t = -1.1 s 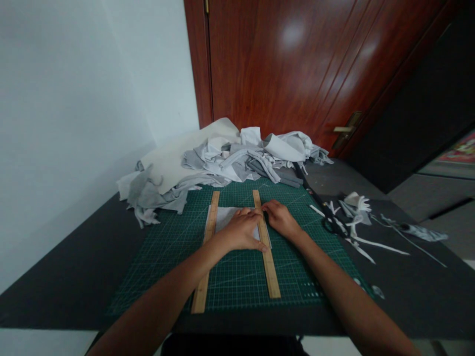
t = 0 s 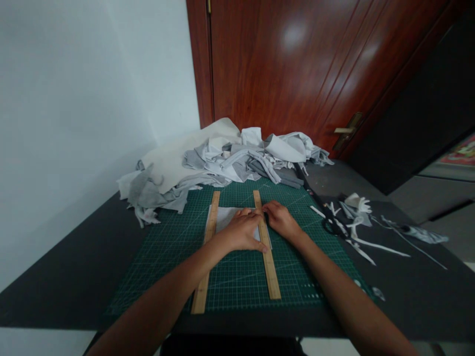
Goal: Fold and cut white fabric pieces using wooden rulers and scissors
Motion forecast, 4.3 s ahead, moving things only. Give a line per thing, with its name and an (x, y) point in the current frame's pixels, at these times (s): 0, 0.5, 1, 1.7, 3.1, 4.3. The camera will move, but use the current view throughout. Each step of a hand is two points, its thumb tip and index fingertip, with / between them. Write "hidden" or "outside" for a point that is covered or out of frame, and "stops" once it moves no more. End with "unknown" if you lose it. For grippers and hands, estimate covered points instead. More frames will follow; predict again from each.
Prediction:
right hand: (267, 209)/(262, 214) (267, 210)/(261, 213) (266, 209)/(262, 214) (264, 210)/(259, 212) (268, 214)/(265, 220) (269, 219)/(267, 223)

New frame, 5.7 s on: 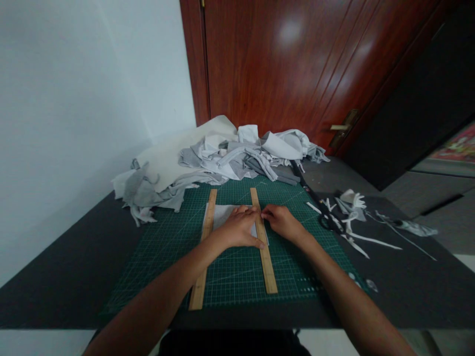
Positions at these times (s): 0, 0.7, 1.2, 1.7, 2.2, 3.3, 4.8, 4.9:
wooden ruler: (206, 234) (206, 234) (206, 234) (206, 234) (206, 234) (206, 234) (205, 249) (208, 246)
left hand: (264, 249)/(263, 218) (263, 249)/(262, 217) (264, 249)/(262, 219) (265, 249)/(262, 221) (265, 248)/(263, 220) (265, 248)/(265, 216) (219, 215)/(221, 202) (215, 228)/(217, 205)
right hand: (264, 215)/(262, 218) (263, 213)/(259, 217) (266, 220)/(262, 226) (267, 225)/(263, 230) (266, 221)/(261, 226) (265, 208)/(265, 209) (264, 234)/(256, 230) (264, 233)/(257, 229)

